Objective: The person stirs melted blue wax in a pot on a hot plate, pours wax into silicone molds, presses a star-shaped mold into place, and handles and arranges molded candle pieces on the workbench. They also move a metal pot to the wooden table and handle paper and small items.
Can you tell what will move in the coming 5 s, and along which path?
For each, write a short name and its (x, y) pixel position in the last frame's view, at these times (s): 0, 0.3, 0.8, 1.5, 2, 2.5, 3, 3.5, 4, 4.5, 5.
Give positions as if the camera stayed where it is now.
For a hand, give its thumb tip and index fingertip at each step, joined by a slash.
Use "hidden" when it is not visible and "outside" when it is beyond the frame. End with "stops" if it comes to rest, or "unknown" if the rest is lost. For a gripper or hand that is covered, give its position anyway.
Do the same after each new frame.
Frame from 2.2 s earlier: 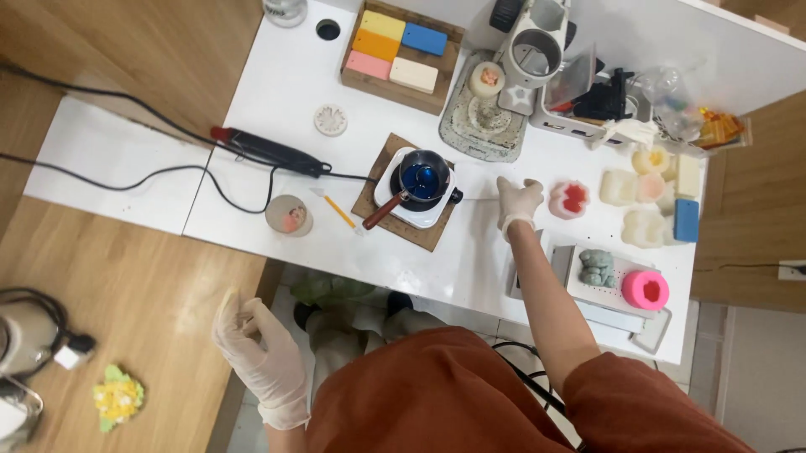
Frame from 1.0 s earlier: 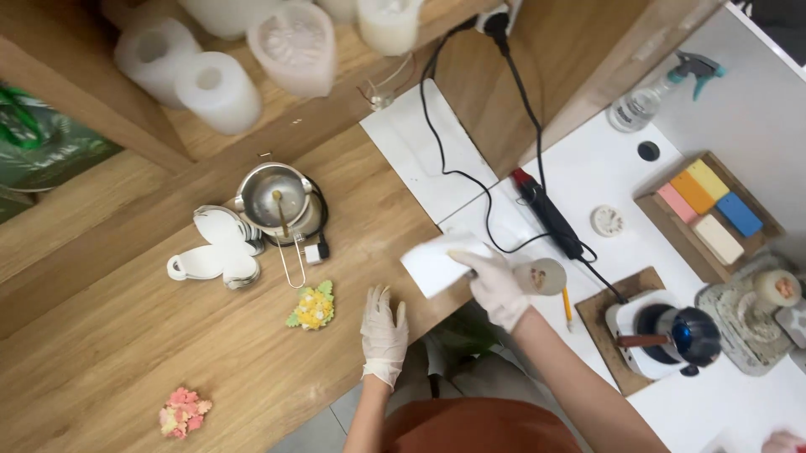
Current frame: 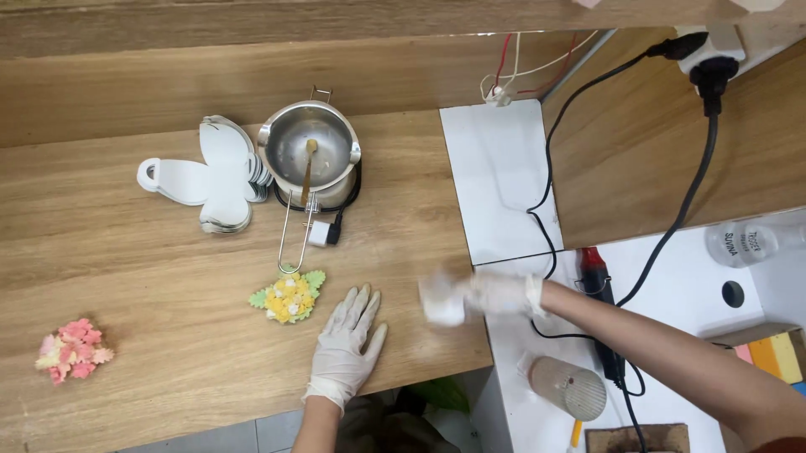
white paper towel: (442, 301) (462, 170) (417, 171) (428, 107) (432, 227) (417, 276) (402, 328) (386, 384) outside (381, 293) (403, 303)
left hand: (382, 326)/(375, 290) (374, 326)/(369, 290) (373, 317)/(371, 284) (363, 310)/(365, 277) (359, 321)/(360, 288) (359, 333)/(358, 300) (359, 332)/(359, 298) (359, 343)/(359, 311) (361, 352)/(360, 319) (325, 398)/(310, 379) (190, 437)/(186, 411)
right hand: (470, 282)/(450, 273) (487, 171)/(469, 155) (433, 201)/(431, 198) (430, 102)/(425, 91) (464, 225)/(437, 209) (468, 426)/(475, 420) (512, 199)/(509, 165) (427, 334)/(417, 340) outside (374, 333)/(358, 304) (409, 338)/(403, 295)

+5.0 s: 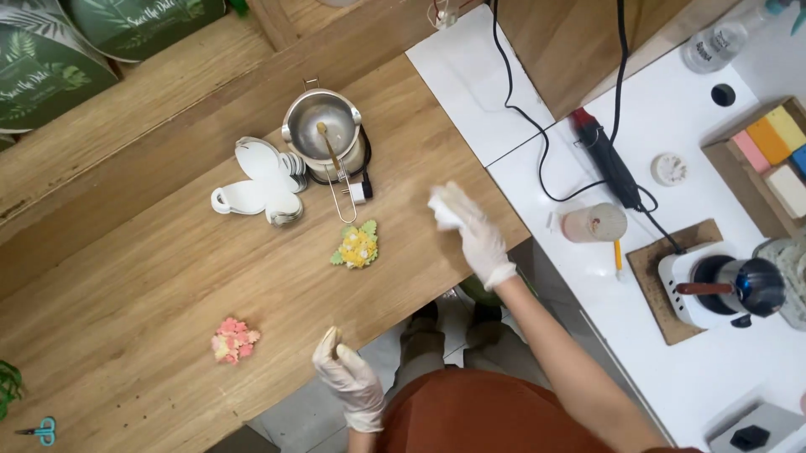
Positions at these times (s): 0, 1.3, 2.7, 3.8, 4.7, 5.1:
white paper towel: (446, 209) (514, 364) (448, 261) (459, 253) (457, 279) (455, 292)
ribbed glass candle jar: (594, 224) (594, 224) (604, 257) (488, 239) (472, 258) (472, 258)
left hand: (342, 348)/(332, 334) (501, 360)/(499, 359) (538, 257)/(534, 241) (465, 266)/(454, 271) (545, 264)/(526, 240) outside
right hand: (462, 231)/(443, 201) (546, 369)/(540, 365) (600, 267)/(627, 251) (483, 254)/(501, 216) (587, 320)/(592, 285) (730, 360)/(719, 327)

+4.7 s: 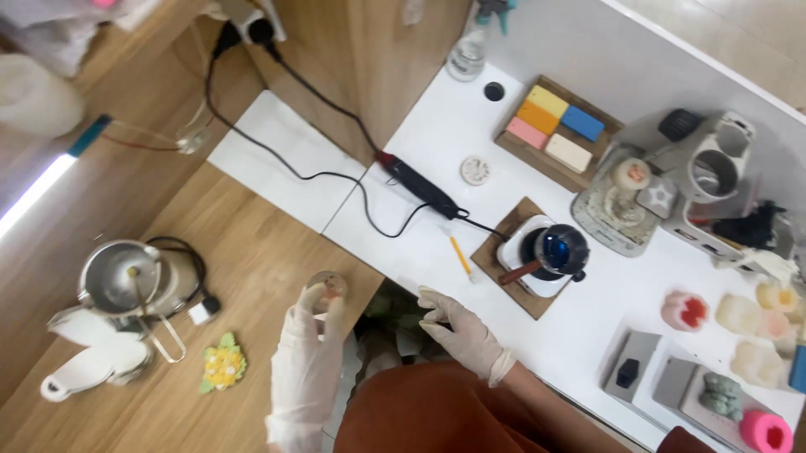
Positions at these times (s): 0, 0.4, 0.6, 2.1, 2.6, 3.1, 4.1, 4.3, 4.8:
white machine with perforated metal top: (674, 390) (674, 390) (674, 390) (674, 390) (697, 420) (691, 433) stops
gray-green bear candle: (722, 395) (722, 395) (722, 395) (722, 395) (722, 395) (722, 395) (741, 435) (768, 427) (794, 348)
left hand: (330, 314)/(312, 295) (735, 327)/(661, 269) outside (688, 346)/(683, 332) outside/(797, 408) (766, 435)/(749, 411) (764, 417)/(752, 399) (758, 410)/(744, 389) (726, 385)/(710, 362)
right hand: (427, 326)/(426, 288) (533, 322)/(520, 293) (604, 317)/(591, 287) outside outside outside outside/(766, 411) outside/(799, 408) (791, 356)/outside

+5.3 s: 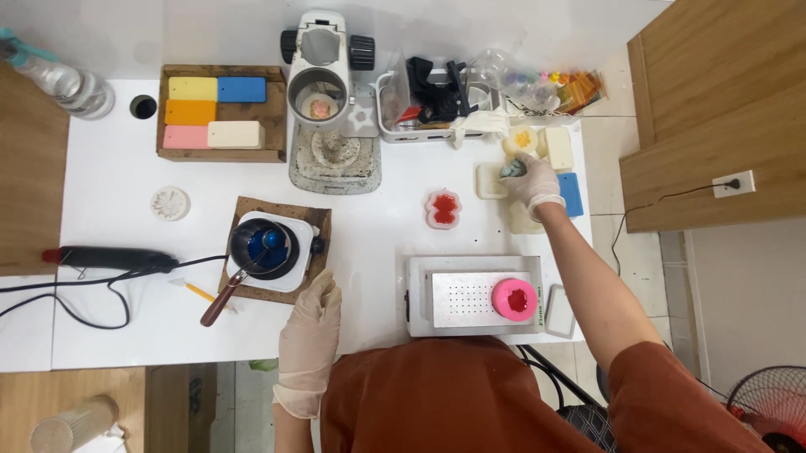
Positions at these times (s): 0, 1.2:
left hand: (334, 293)/(326, 276) (217, 279)/(246, 309)
right hand: (501, 181)/(517, 154) (567, 228)/(587, 211)

